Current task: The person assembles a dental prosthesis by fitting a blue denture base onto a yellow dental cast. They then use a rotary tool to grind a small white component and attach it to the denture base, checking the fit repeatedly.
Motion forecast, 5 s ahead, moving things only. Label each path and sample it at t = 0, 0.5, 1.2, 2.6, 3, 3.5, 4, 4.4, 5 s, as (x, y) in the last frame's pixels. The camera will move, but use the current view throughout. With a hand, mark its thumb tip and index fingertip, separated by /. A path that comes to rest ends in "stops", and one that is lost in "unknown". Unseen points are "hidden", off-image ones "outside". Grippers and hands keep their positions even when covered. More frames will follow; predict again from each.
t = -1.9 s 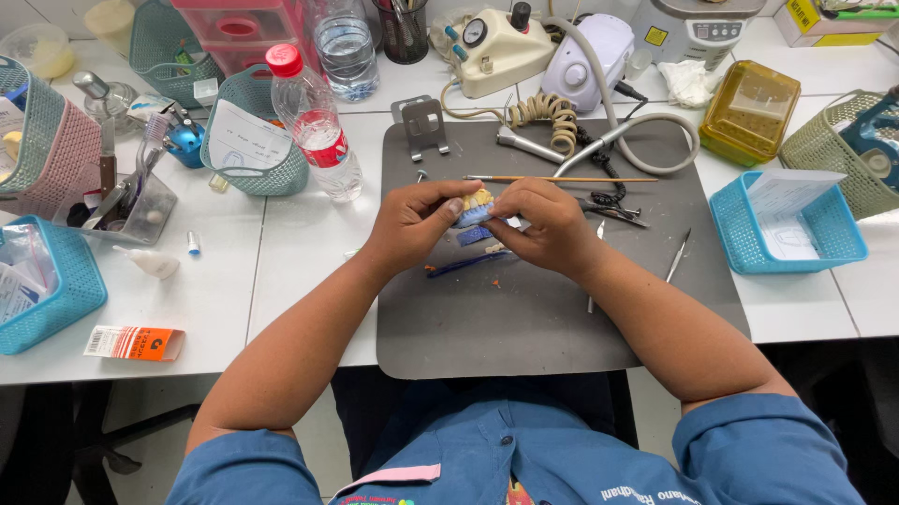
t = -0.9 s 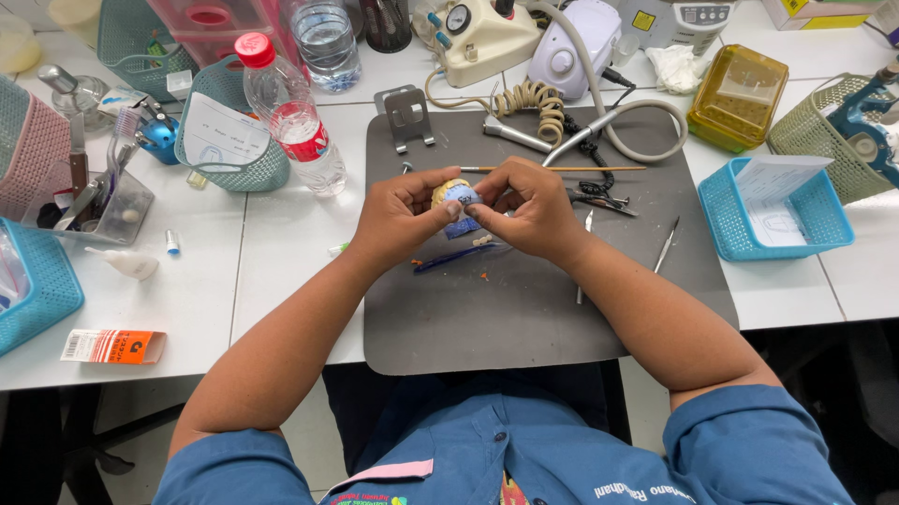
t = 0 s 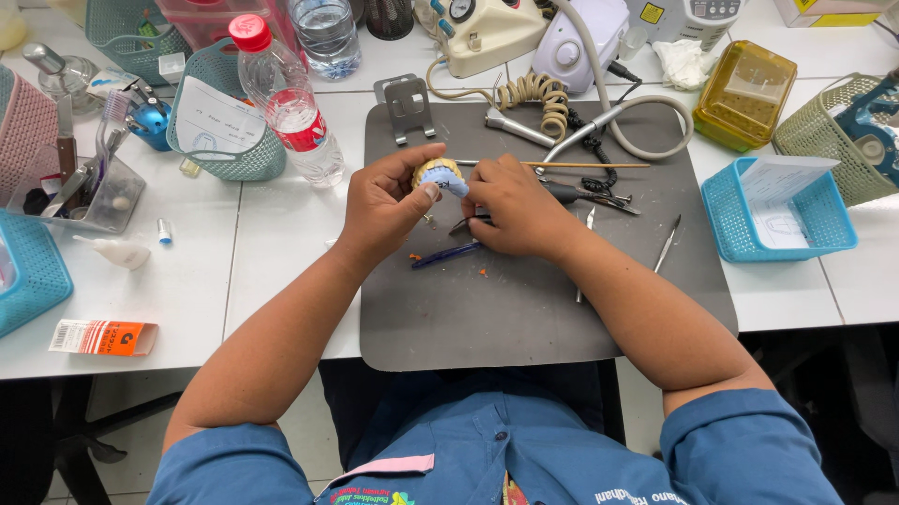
yellow dental cast: (433, 167) (427, 162) (448, 172) (468, 183) (443, 172) (429, 183) (432, 186) (459, 159) (454, 178)
blue dental arch model: (447, 180) (441, 175) (459, 183) (474, 199) (452, 180) (432, 195) (440, 197) (464, 170) (446, 173)
blue and red articulating paper: (461, 224) (481, 166) (498, 150) (490, 155) (502, 138) (480, 164) (472, 183) (512, 143) (506, 166)
left hand: (434, 189)/(438, 149) (443, 190)/(432, 146) (456, 200)/(446, 152) (467, 222)/(468, 164) (456, 201)/(449, 155) (432, 204)/(441, 161) (443, 208)/(444, 166) (456, 191)/(452, 146) (432, 178)/(458, 147)
right hand: (474, 227)/(474, 217) (495, 172)/(501, 165) (505, 169)/(505, 170) (482, 216)/(486, 170) (511, 161)/(501, 151) (494, 183)/(496, 172) (493, 198)/(481, 184) (526, 161)/(519, 163) (522, 183)/(527, 173)

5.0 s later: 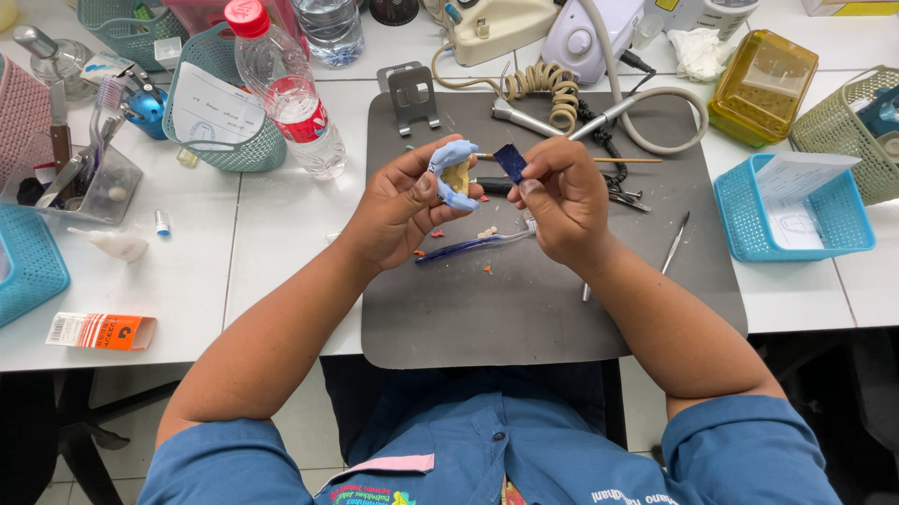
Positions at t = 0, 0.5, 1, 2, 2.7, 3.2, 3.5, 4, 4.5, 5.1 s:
yellow dental cast: (457, 174) (454, 157) (458, 173) (443, 162) (455, 192) (449, 185) (449, 184) (451, 182) stops
blue dental arch model: (448, 168) (463, 170) (469, 183) (438, 178) (440, 198) (436, 192) (438, 193) (442, 193) (447, 198) (456, 195)
blue and red articulating paper: (511, 161) (508, 143) (509, 156) (470, 196) (476, 193) (482, 194) (485, 201) (481, 205) (482, 202) (489, 184)
left hand: (433, 174)/(461, 140) (460, 194)/(451, 145) (470, 206)/(462, 160) (449, 183)/(449, 150) (447, 193)/(448, 169) (446, 191)/(442, 165) (450, 193)/(442, 166) (455, 196)/(447, 169) (448, 185)/(449, 169) (455, 207)/(446, 170)
right hand: (528, 180)/(533, 170) (514, 164)/(514, 137) (518, 158)/(516, 144) (484, 205)/(484, 193) (485, 200)/(485, 188) (478, 202)/(473, 184) (478, 203)/(486, 194) (471, 209)/(478, 194) (469, 207)/(474, 194) (461, 224)/(480, 160)

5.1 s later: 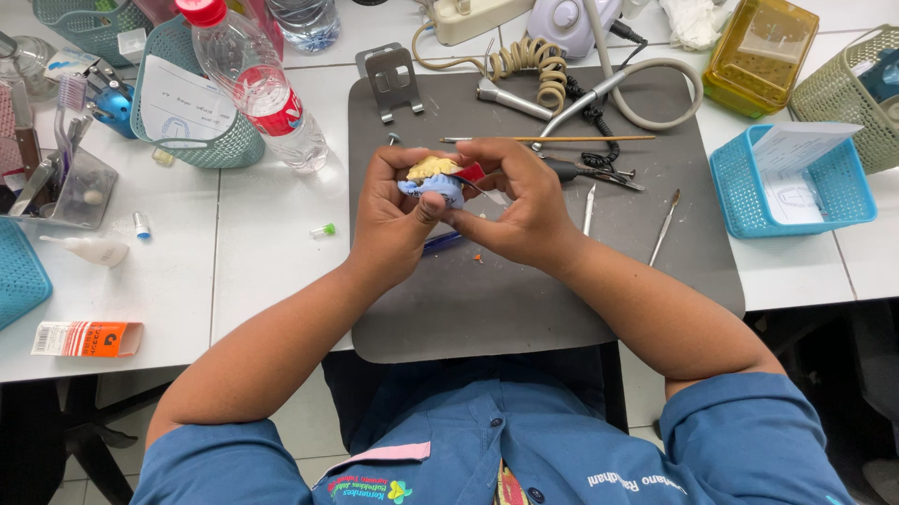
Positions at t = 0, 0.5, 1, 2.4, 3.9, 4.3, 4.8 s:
yellow dental cast: (433, 168) (440, 188) (442, 196) (462, 227) (422, 170) (419, 166) (419, 154)
blue dental arch model: (435, 187) (438, 213) (437, 222) (446, 251) (439, 172) (441, 162) (456, 178)
blue and red articulating paper: (471, 174) (489, 199) (488, 205) (495, 252) (449, 144) (451, 132) (459, 156)
left hand: (434, 201)/(425, 159) (458, 237)/(415, 188) (465, 244)/(441, 180) (476, 267)/(461, 227) (443, 185)/(432, 153) (415, 148)/(427, 131) (398, 143)/(409, 122)
right hand: (443, 217)/(460, 148) (461, 213)/(483, 195) (462, 215)/(479, 201) (471, 238)/(476, 201) (456, 182)/(462, 155) (461, 169)/(464, 151) (470, 182)/(476, 171)

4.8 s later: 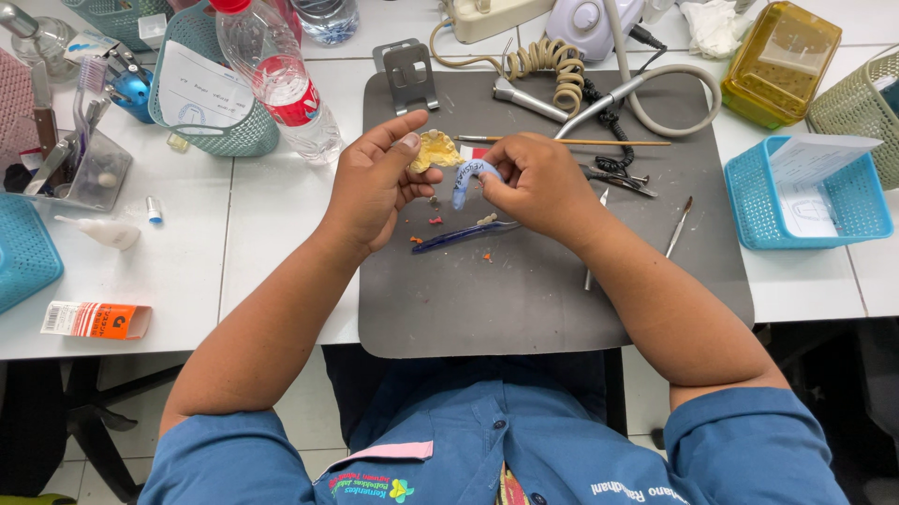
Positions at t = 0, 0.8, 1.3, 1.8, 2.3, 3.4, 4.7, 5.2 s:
yellow dental cast: (434, 150) (451, 178) (459, 188) (473, 216) (475, 216) (397, 146) (489, 129) (502, 132)
blue dental arch model: (471, 175) hidden hidden (470, 188) (470, 188) (449, 199) (530, 121) (541, 134)
small white tooth crown: hidden hidden hidden hidden hidden hidden (500, 103) (513, 117)
left hand: (413, 137)/(425, 117) (428, 155)/(447, 140) (436, 168)/(452, 149) (431, 229)/(466, 177) (431, 225)/(470, 180) (354, 182)/(405, 118) (481, 210)/(499, 76) (503, 222)/(513, 79)
right hand: (484, 180)/(491, 169) (468, 200)/(478, 185) (473, 217)/(476, 172) (493, 241)/(510, 212) (492, 244)/(513, 215) (437, 222)/(462, 186) (509, 216)/(566, 88) (517, 232)/(576, 104)

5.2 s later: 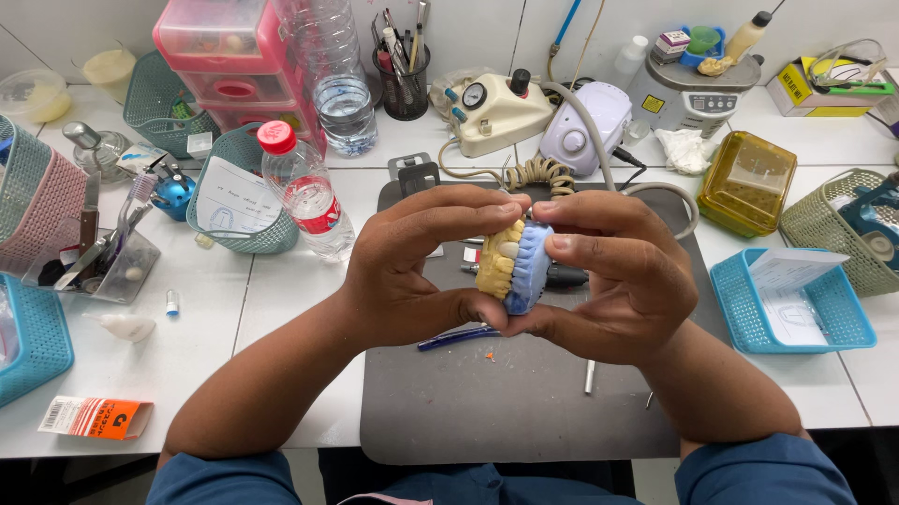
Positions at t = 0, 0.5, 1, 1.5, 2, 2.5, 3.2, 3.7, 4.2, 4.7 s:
yellow dental cast: (499, 260) (503, 258) (498, 266) (497, 267) (503, 270) (497, 281) (497, 275) (498, 277) (497, 277) (491, 274)
blue dental arch model: (530, 265) (530, 266) (501, 295) (501, 293) (505, 299) (499, 310) (500, 299) stops
small white tooth crown: (507, 248) (522, 234) (526, 261) (521, 262) (521, 272) (515, 284) (515, 272) (513, 275) (510, 278) (506, 270)
left hand: (500, 331)/(507, 222) (501, 329)/(521, 211) (534, 342)/(536, 215) (514, 323)/(528, 236) (499, 326)/(540, 246) (515, 348)/(531, 264) (523, 332)/(528, 259) (519, 338)/(526, 261) (507, 343)/(524, 258) (514, 332)/(516, 255)
right hand: (513, 340)/(556, 245) (498, 326)/(549, 264) (508, 295)/(541, 280) (500, 310)/(554, 281) (512, 321)/(549, 299) (513, 328)/(535, 308) (510, 316)/(539, 295) (507, 321)/(534, 298) (507, 322)/(533, 302) (504, 307)/(535, 288)

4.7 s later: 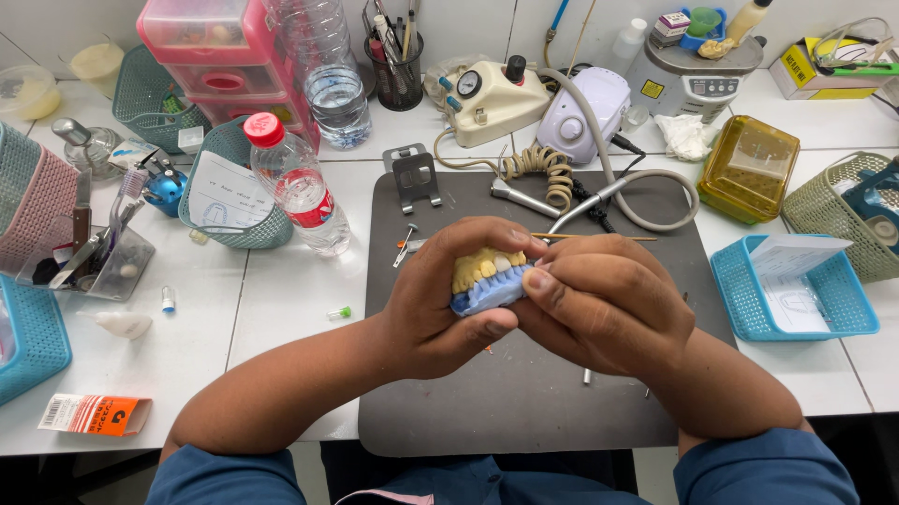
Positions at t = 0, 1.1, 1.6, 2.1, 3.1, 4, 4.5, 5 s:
yellow dental cast: (486, 267) (450, 285) (457, 284) (471, 289) (425, 260) (421, 279) (418, 290) (418, 290)
blue dental arch model: (493, 290) (487, 263) (472, 275) stops
black rotary handpiece: hidden (579, 263) (579, 263) (579, 263) (579, 263) (579, 263) (510, 246) (636, 143)
small white tooth crown: (501, 262) hidden hidden hidden (504, 240) (465, 273) hidden hidden
left hand: (510, 326)/(511, 246) (438, 295)/(467, 250) (461, 300)/(474, 253) (477, 308)/(482, 246) (429, 280)/(421, 246) (463, 281)/(461, 275) (440, 252)/(448, 244) (426, 255)/(433, 241)
right hand: (500, 300)/(531, 281) (485, 269)/(490, 248) (493, 262)/(492, 249) (488, 279)/(489, 263) (507, 248)/(510, 238) (470, 293)/(481, 271) (509, 257)/(516, 239) (617, 146)/(624, 151)

